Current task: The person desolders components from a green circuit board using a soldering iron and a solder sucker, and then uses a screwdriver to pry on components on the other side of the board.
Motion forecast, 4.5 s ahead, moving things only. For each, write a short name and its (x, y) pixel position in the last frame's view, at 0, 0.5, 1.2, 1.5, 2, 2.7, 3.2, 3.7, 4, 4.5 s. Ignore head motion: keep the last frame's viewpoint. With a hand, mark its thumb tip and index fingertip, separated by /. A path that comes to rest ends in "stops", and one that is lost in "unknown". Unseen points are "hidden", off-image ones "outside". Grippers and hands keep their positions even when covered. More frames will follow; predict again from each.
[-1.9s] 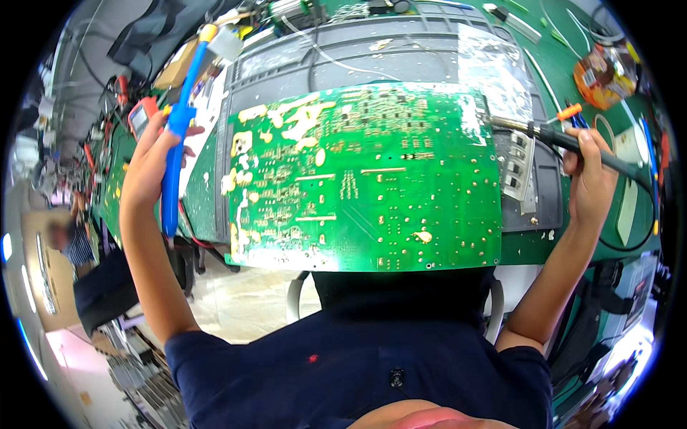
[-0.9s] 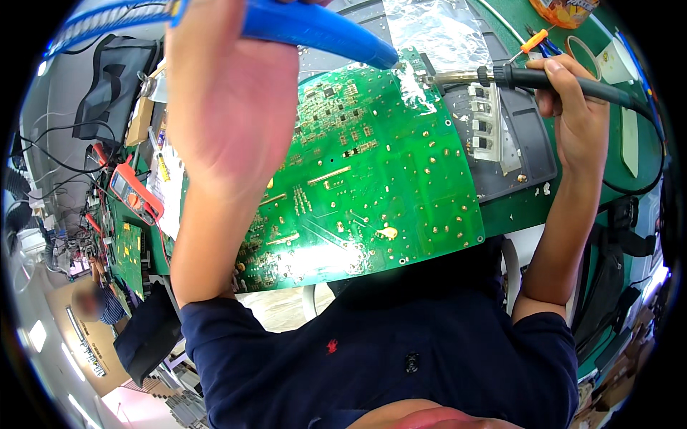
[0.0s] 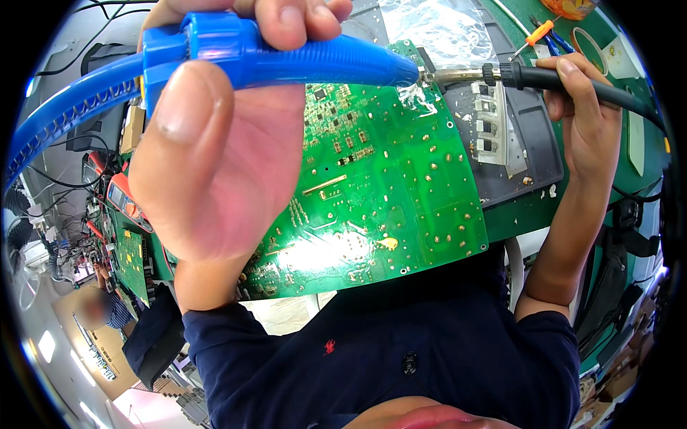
blue solder sucker: (209, 50) (206, 65) (225, 108) (202, 97) (215, 97) (209, 114) (194, 118) (216, 101) (210, 101) (189, 83)
left hand: (125, 151)/outside (134, 169)/outside (216, 197)/(262, 61) (188, 144)/(205, 67) (211, 158)/(223, 80) (209, 179)/(210, 97) (217, 178)/(208, 109) (258, 165)/(251, 78) (309, 55)/(285, 33) outside

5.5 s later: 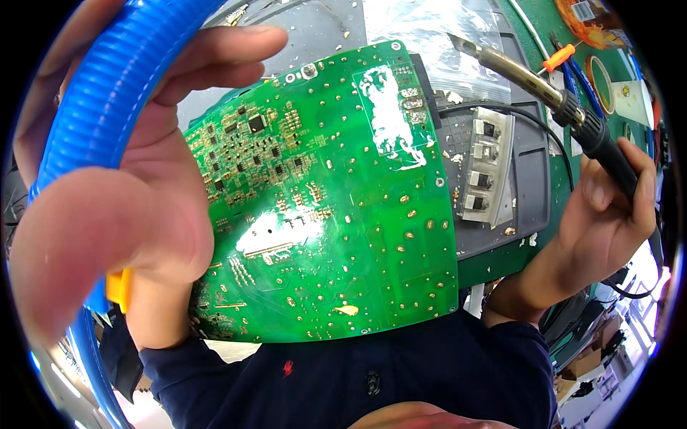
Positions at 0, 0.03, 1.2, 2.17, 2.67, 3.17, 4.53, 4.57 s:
blue solder sucker: (81, 147) (83, 143) (105, 133) (81, 156) (83, 151) (89, 147) (96, 125) (97, 123)
black-handled soldering iron: (586, 129) (586, 131) (559, 167) (561, 165) (562, 161) (561, 160) (572, 153) (569, 158)
right hand: (650, 185)/(616, 126) (650, 188)/(617, 129) (635, 187)/(596, 162) (639, 181)/(597, 157) (639, 183)/(598, 158) (635, 182)/(593, 154) (648, 197)/(611, 150) (646, 196)/(608, 154)

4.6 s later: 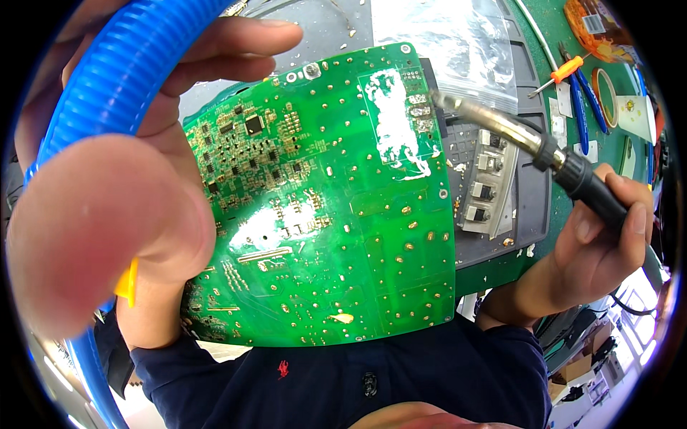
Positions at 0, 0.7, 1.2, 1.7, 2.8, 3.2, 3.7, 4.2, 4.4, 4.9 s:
blue solder sucker: (84, 123) (91, 114) (77, 123) (69, 113) (79, 101) (78, 91) (80, 86) (53, 160) (49, 135) hidden
black-handled soldering iron: (573, 174) (561, 178) (583, 173) (570, 191) (567, 193) (566, 194) (567, 194) (551, 183) (548, 180) (566, 170)
right hand: (646, 217)/(612, 173) (640, 211)/(602, 168) (648, 230)/(624, 171) (644, 226)/(611, 180) (639, 225)/(604, 191) (640, 226)/(605, 194) (640, 222)/(604, 192) (623, 220)/(587, 189) (620, 220)/(583, 188) (627, 206)/(599, 173)

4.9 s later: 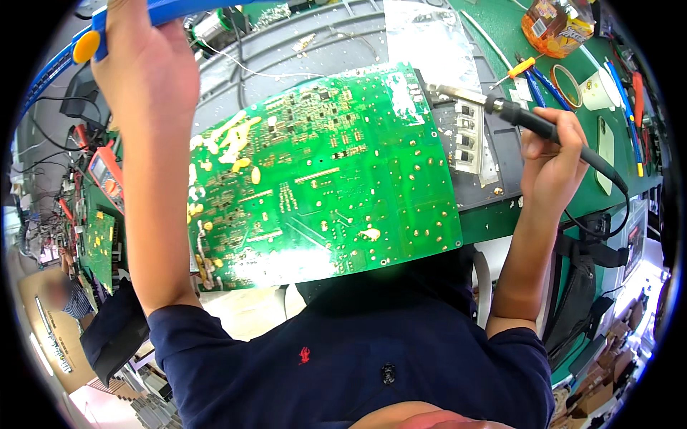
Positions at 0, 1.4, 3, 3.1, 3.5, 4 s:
blue solder sucker: (102, 30) (369, 197) hidden (177, 120) stops
black-handled soldering iron: (513, 114) (570, 77) (523, 62) (528, 69) (527, 71) (537, 95)
silver solder wire: (252, 73) (252, 73) (252, 73) (272, 77) (314, 78) hidden
right hand: (567, 120)/(537, 108) (639, 265)/(602, 156) (628, 138)/(544, 64) (629, 139)/(541, 63) (606, 121)/(541, 71) (632, 157)/(554, 84)

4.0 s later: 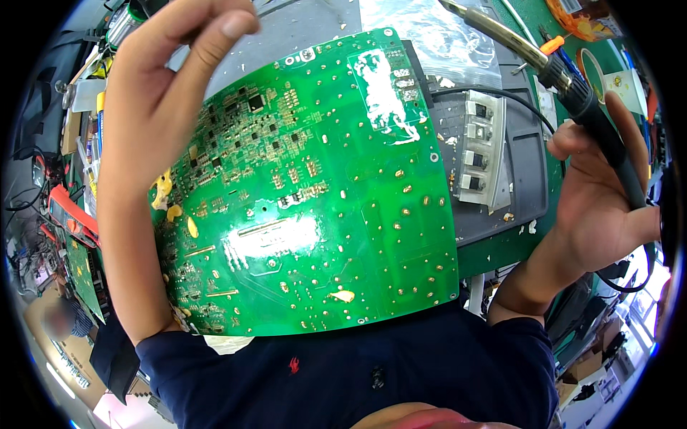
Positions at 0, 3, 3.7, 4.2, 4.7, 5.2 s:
black-handled soldering iron: (577, 99) (556, 159) (546, 156) (548, 150) (550, 153) (551, 161)

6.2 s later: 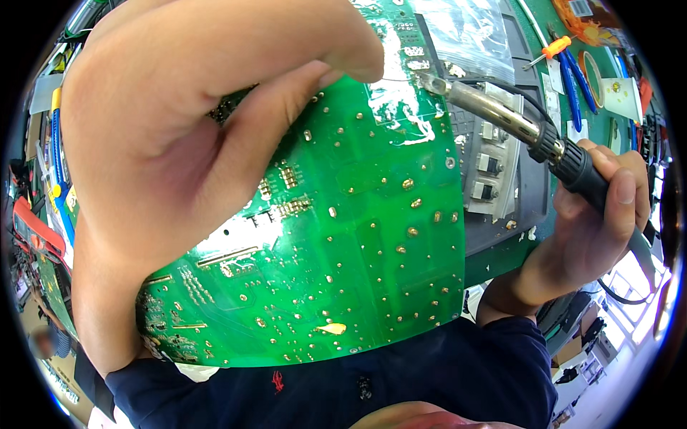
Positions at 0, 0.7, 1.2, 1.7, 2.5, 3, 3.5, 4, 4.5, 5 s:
black-handled soldering iron: (572, 163) (564, 157) (564, 159) (562, 155) (558, 150) (559, 151) (561, 155) (556, 147) (560, 145) (564, 146)
silver solder wire: (389, 80) (395, 76) (394, 80) (392, 82) (400, 82) (403, 84) (326, 26) (339, 12) (350, 39) (338, 90)
left hand: (295, 68)/(354, 61) (308, 64)/(363, 61) (310, 67)/(364, 64) (317, 69)/(364, 65) (327, 64)/(374, 61) (330, 69)/(367, 66) (287, 43)/(308, 9) (315, 40)/(294, 50) (302, 40)/(307, 31) (300, 97)/(317, 78)
right hand: (623, 172)/(595, 167) (623, 173)/(587, 140) (624, 168)/(585, 139) (624, 168)/(581, 134) (618, 154)/(572, 129) (619, 158)/(575, 131) (614, 161)/(579, 146) (608, 154)/(575, 144) (619, 150)/(577, 137) (625, 158)/(578, 129)

